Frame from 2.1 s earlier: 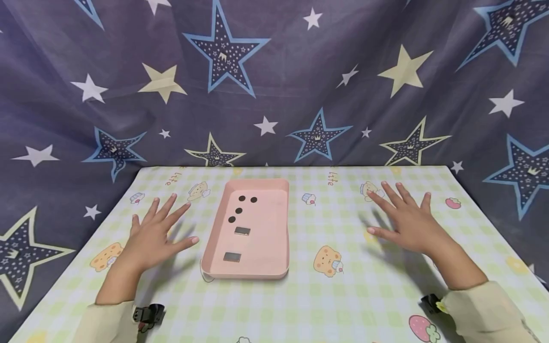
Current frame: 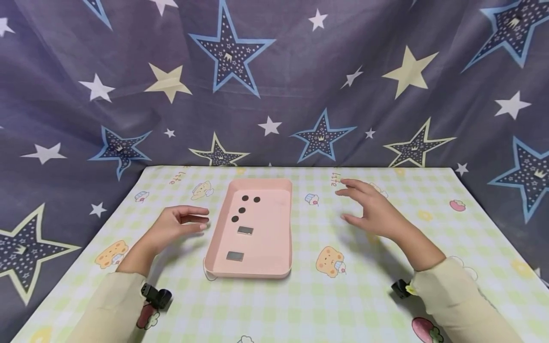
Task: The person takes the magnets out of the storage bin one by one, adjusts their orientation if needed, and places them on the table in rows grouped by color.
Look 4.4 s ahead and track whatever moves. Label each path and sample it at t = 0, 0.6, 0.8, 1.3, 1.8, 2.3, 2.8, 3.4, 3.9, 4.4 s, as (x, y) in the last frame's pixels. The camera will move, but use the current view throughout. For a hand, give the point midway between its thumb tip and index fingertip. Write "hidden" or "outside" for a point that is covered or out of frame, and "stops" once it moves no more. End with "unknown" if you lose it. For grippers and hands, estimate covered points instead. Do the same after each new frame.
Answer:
left hand: (201, 218) (209, 219) (210, 218) (214, 216) stops
right hand: (332, 204) (316, 202) (311, 201) (303, 203) (298, 203) (292, 203) (285, 200) (274, 195) (262, 193) (254, 191)

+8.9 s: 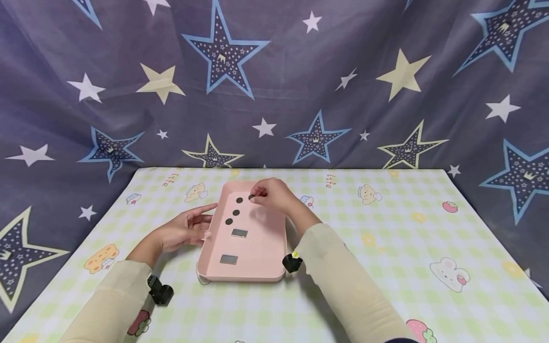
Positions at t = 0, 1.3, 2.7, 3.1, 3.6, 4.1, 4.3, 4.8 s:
round black magnet: (251, 197) (282, 200) (319, 202) (322, 208) stops
right hand: (245, 198) (275, 201) (311, 203) (315, 208) (315, 209) (315, 207) (315, 204) (309, 198)

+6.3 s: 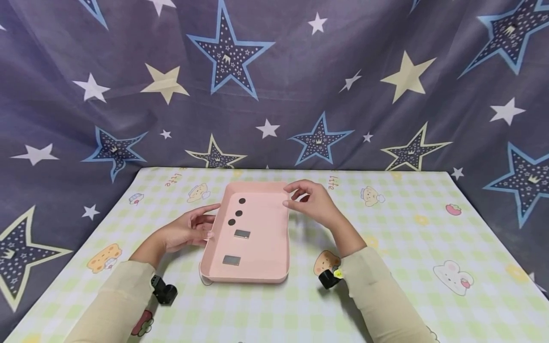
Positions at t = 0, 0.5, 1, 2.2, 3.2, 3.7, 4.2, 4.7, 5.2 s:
right hand: (277, 196) (265, 193) (253, 189) (238, 200) (235, 212) (234, 215) (235, 214) (233, 211) (232, 206)

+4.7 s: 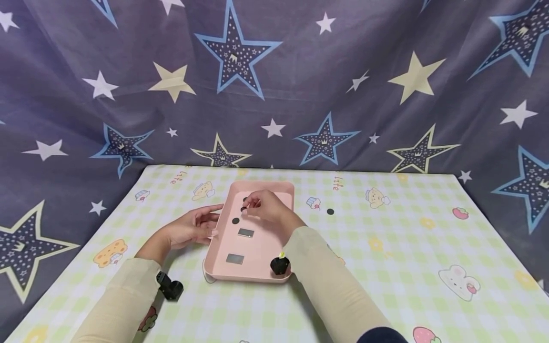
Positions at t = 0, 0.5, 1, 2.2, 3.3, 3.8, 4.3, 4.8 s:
round black magnet: (244, 209) (242, 203) (247, 199) (266, 202) (288, 205) (302, 205) (314, 200) (329, 197)
right hand: (237, 210) (236, 205) (241, 200) (259, 203) (281, 206) (294, 205) (307, 201) (321, 198)

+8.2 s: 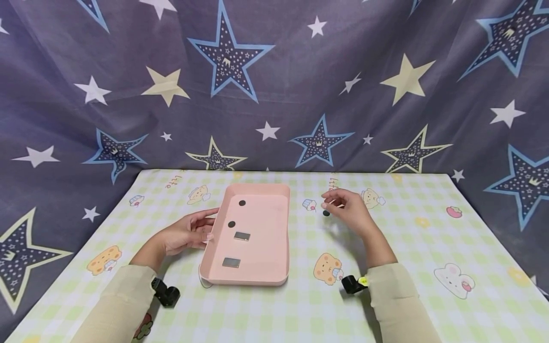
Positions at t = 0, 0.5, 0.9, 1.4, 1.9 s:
right hand: (315, 201) (300, 200) (285, 196) (269, 194) (255, 194)

